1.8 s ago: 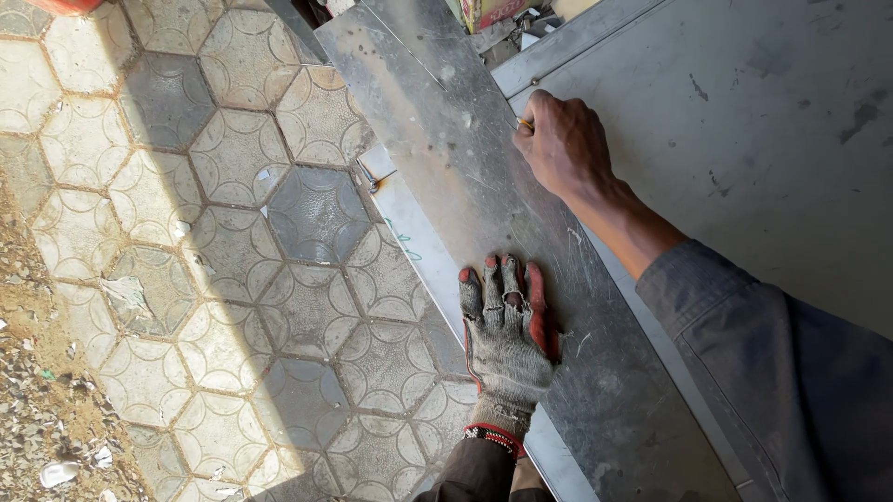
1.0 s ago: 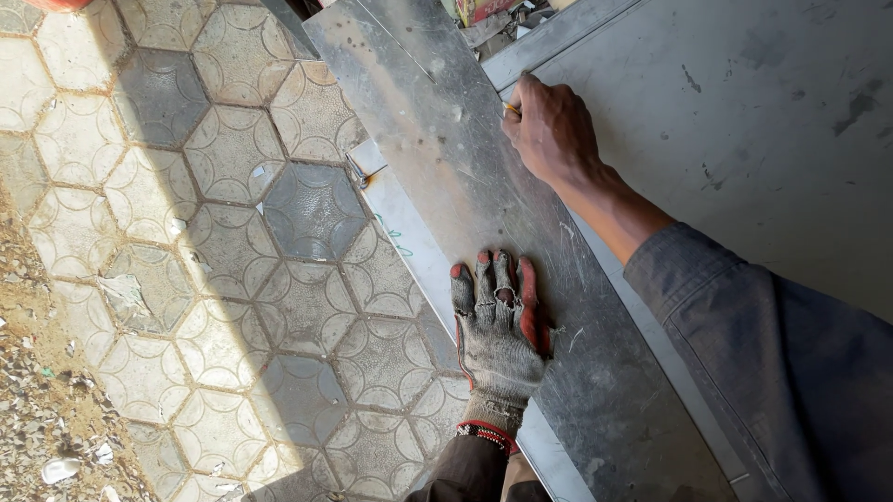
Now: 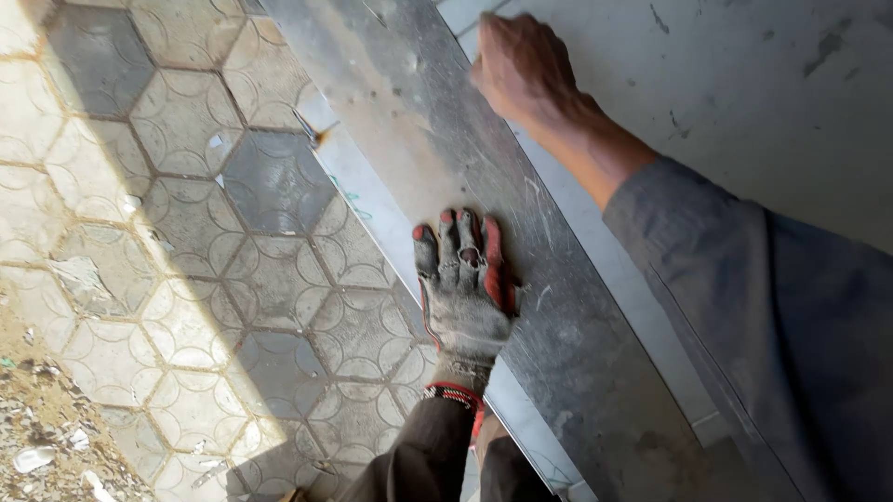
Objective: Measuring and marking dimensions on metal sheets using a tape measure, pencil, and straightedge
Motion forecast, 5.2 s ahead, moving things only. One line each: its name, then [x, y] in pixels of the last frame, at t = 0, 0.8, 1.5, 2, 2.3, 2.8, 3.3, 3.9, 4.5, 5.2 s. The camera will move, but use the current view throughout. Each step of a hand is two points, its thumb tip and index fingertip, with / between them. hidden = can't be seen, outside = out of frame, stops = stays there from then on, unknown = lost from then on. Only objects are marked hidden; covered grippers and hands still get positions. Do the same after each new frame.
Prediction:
long metal strip (straightedge): [502, 230] [520, 294] [503, 278] [527, 300] [530, 306] [534, 302] [519, 266] [490, 243] [519, 280] [581, 404]
short yellow pencil: hidden hidden [742, 482] [703, 422] [688, 421] [709, 448] [620, 256] [464, 48] [593, 281] outside
left hand: [510, 285]/[490, 220] [514, 299]/[480, 232] [469, 244]/[479, 226] [504, 279]/[493, 235] [516, 290]/[495, 236] [522, 293]/[489, 235] [509, 279]/[497, 230] [504, 280]/[485, 225] [510, 285]/[497, 242] [555, 436]/[511, 394]
right hand: [491, 62]/[496, 74] [647, 344]/[652, 369] [746, 491]/[739, 473] [699, 428]/[703, 417] [696, 426]/[701, 441] [714, 453]/[711, 446] [624, 267]/[629, 263] [471, 52]/[473, 64] [686, 409]/[713, 430] outside

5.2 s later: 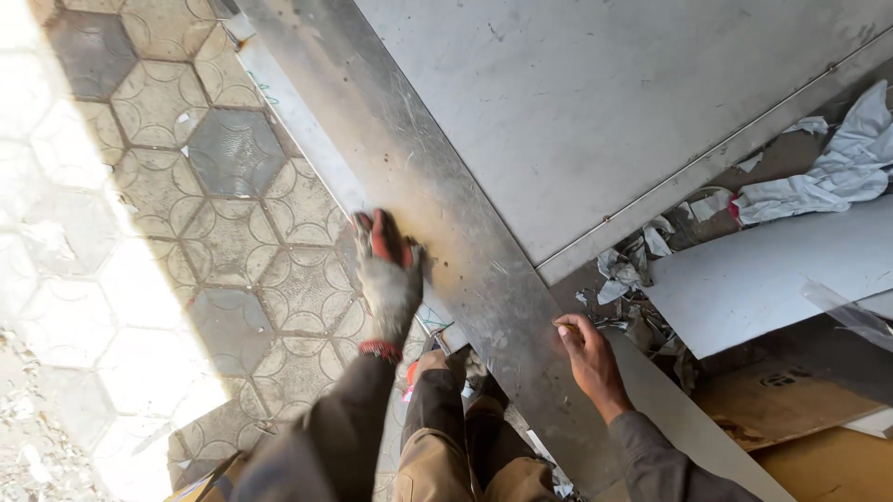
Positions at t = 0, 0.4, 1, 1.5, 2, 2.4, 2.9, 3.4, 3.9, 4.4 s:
long metal strip (straightedge): [433, 216] [439, 257] [439, 384] [429, 297] [353, 275] [410, 246] [571, 174] [606, 89] [570, 148] [528, 189]
short yellow pencil: [560, 323] [568, 367] [577, 378] [584, 240] [470, 188] [544, 159] [769, 84] [838, 36] [745, 72] [698, 103]
left hand: [413, 241]/[378, 208] [405, 254]/[391, 233] [304, 372]/[296, 347] [329, 350]/[321, 306] [267, 346]/[221, 303] [327, 323]/[284, 293] [499, 234]/[498, 231] [618, 92]/[623, 138] [549, 172]/[565, 193] [522, 232]/[531, 232]
right hand: [564, 330]/[557, 328] [579, 378]/[564, 365] [596, 379]/[575, 386] [586, 224]/[580, 255] [474, 172]/[477, 205] [552, 141]/[546, 175] [797, 55]/[767, 99] [854, 13]/[831, 54] [756, 52]/[738, 87] [705, 87]/[696, 114]

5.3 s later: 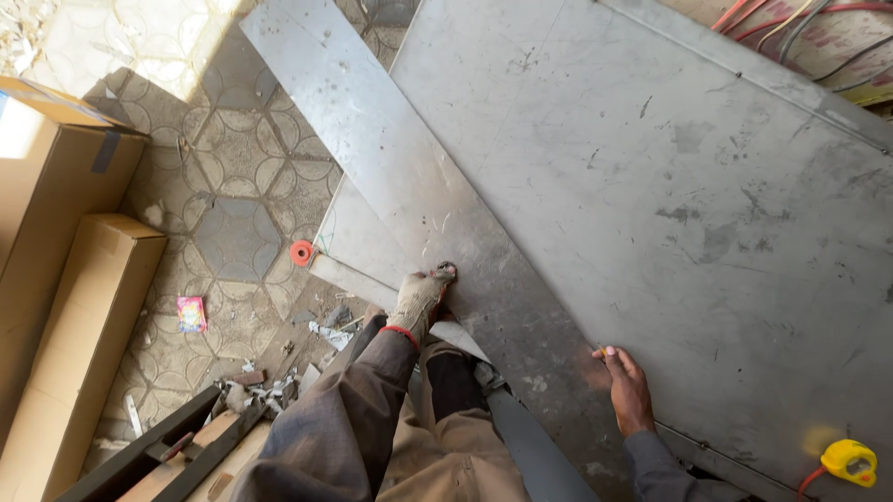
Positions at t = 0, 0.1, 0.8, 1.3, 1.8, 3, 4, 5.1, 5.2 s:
long metal strip (straightedge): [467, 258] [469, 254] [470, 256] [473, 253] [473, 250] [473, 253] [483, 215] [436, 102] [425, 105]
short yellow pencil: [600, 353] [599, 349] [602, 351] [604, 353] [603, 351] [603, 349] [602, 347] [426, 200] [408, 215]
left hand: [455, 265]/[445, 282] [455, 265]/[446, 277] [454, 267]/[449, 281] [455, 267]/[451, 280] [455, 265]/[443, 282] [455, 264]/[441, 281] [463, 244]/[464, 237] [409, 69]/[411, 75] [391, 86]/[394, 93]
right hand: [610, 347]/[593, 352] [611, 347]/[593, 352] [614, 348]/[594, 353] [614, 348]/[596, 349] [613, 343]/[596, 347] [615, 340]/[595, 347] [615, 341]/[593, 349] [434, 202]/[419, 201] [416, 210]/[402, 213]

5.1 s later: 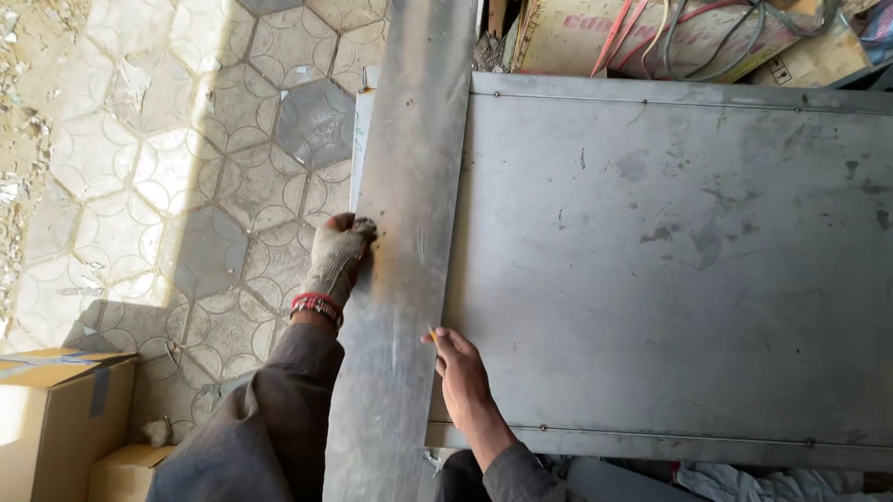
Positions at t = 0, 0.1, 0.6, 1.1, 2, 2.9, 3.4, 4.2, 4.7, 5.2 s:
long metal strip (straightedge): [405, 244] [396, 251] [380, 266] [380, 269] [383, 323] stops
short yellow pencil: [433, 335] [422, 357] [457, 384] [536, 375] hidden hidden hidden [724, 414] [733, 413] [730, 417]
yellow tape measure: outside outside outside outside outside [867, 349] [665, 388] [744, 432] [759, 440] [752, 448]
left hand: [368, 225]/[372, 230] [358, 247]/[363, 251] [338, 272]/[331, 267] [360, 309]/[337, 296] [551, 325]/[564, 290] [611, 308]/[579, 290] [661, 348]/[647, 347] [413, 384]/[422, 370] [468, 401]/[472, 384] [456, 401]/[468, 392]
right hand: [440, 335]/[426, 338] [428, 350]/[415, 357] [460, 376]/[449, 393] [542, 373]/[530, 374] outside [873, 366]/[870, 341] [690, 339]/[655, 369] [702, 419]/[730, 440] [714, 413]/[727, 423] [711, 417]/[723, 427]

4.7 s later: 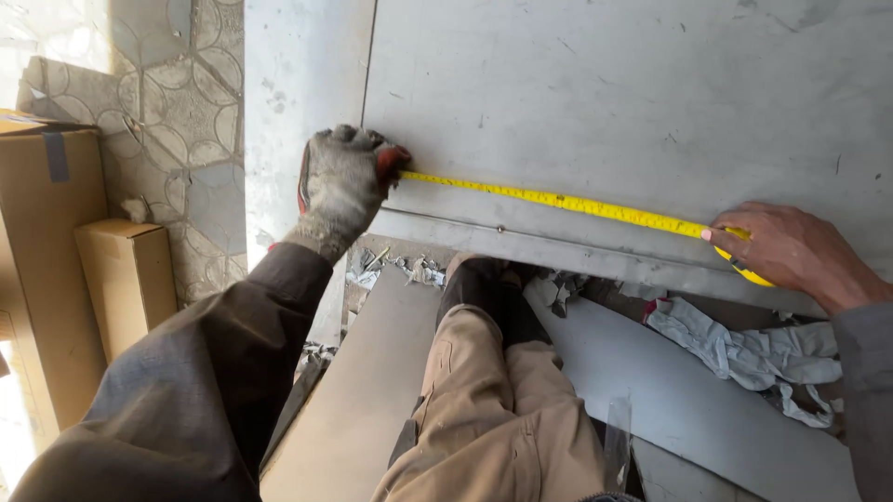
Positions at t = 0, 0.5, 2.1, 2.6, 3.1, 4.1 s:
short yellow pencil: [734, 231] [726, 238] hidden hidden outside hidden
yellow tape measure: [754, 258] [738, 269] [816, 297] [807, 285] outside outside
left hand: [396, 174]/[404, 156] [382, 174]/[400, 166] [390, 173]/[401, 170] [396, 161]/[402, 165] [380, 180]/[386, 181] [311, 153]/[314, 152]

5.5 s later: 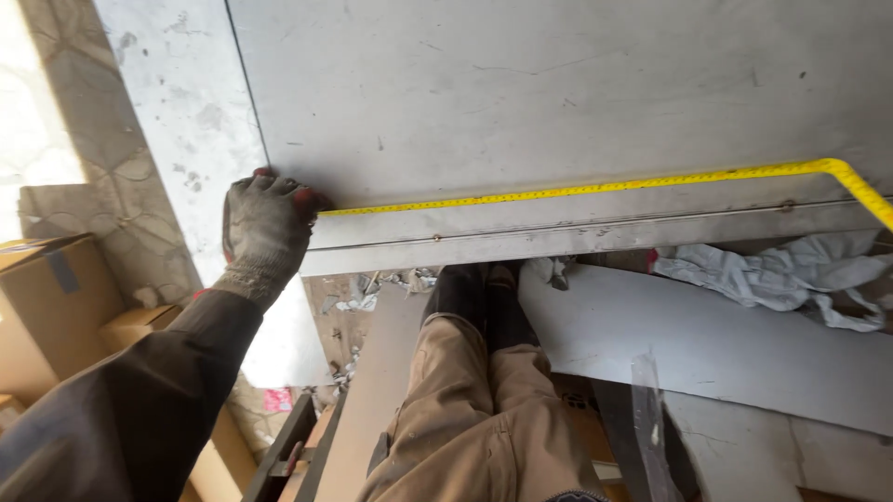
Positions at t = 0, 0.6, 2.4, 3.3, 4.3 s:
yellow tape measure: [879, 206] outside outside outside outside
left hand: [317, 209]/[316, 211] [303, 223]/[328, 220] [307, 226]/[325, 232] outside outside

